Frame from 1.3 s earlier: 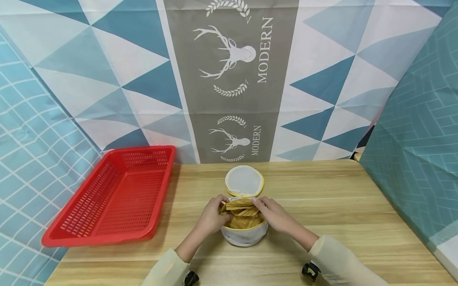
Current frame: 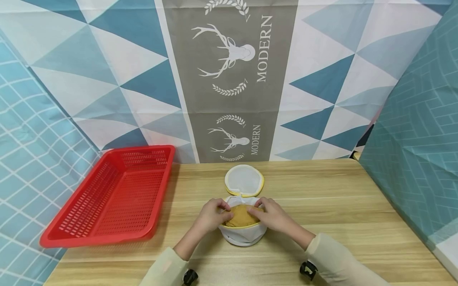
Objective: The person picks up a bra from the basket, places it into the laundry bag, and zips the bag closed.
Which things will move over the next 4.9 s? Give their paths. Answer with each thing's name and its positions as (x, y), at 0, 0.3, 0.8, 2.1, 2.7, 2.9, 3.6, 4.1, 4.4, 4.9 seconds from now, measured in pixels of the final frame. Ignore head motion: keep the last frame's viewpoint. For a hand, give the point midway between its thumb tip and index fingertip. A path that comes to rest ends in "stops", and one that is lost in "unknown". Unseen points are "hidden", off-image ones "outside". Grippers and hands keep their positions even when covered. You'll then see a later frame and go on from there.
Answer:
left hand: (227, 215) (226, 216) (224, 212) (237, 217) stops
right hand: (247, 211) (245, 212) (244, 215) (255, 213) (259, 204) (258, 202) (247, 215) (247, 213) (247, 214) (256, 202)

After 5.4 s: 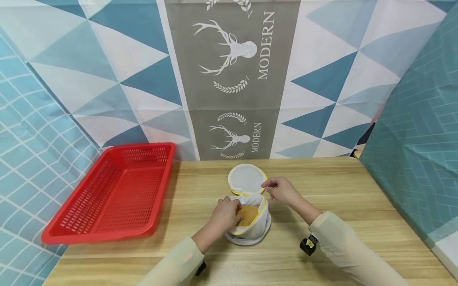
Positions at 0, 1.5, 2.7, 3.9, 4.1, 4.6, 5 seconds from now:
left hand: (237, 216) (230, 196) (221, 188) (225, 185) (227, 184) (228, 181) (224, 180)

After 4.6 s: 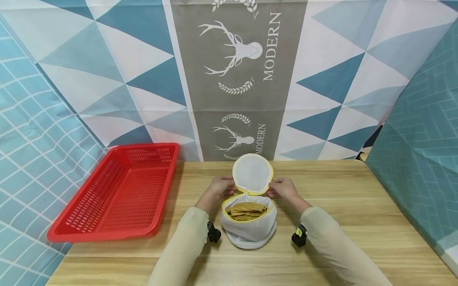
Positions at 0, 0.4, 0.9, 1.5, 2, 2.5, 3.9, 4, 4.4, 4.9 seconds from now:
left hand: (231, 182) (228, 181) (225, 181) (222, 180) (221, 183) (219, 186) (218, 194) (218, 194) stops
right hand: (266, 186) (265, 184) (265, 180) (264, 181) (264, 183) (263, 185) (263, 194) (262, 194) (263, 197) (265, 199)

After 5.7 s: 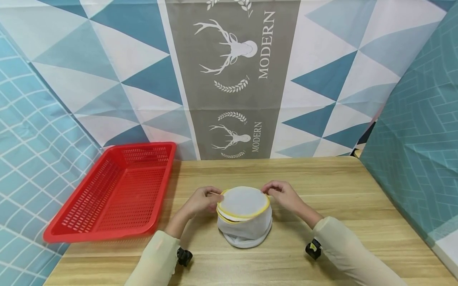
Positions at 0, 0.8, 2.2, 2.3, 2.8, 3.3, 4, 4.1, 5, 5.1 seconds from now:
left hand: (218, 198) (219, 199) (229, 200) (229, 199) (232, 185) (236, 187) (235, 186) (234, 185) (230, 185) (230, 185)
right hand: (261, 191) (250, 189) (243, 194) (242, 193) (241, 194) (242, 194) (240, 192) (241, 191) (243, 188) (242, 188)

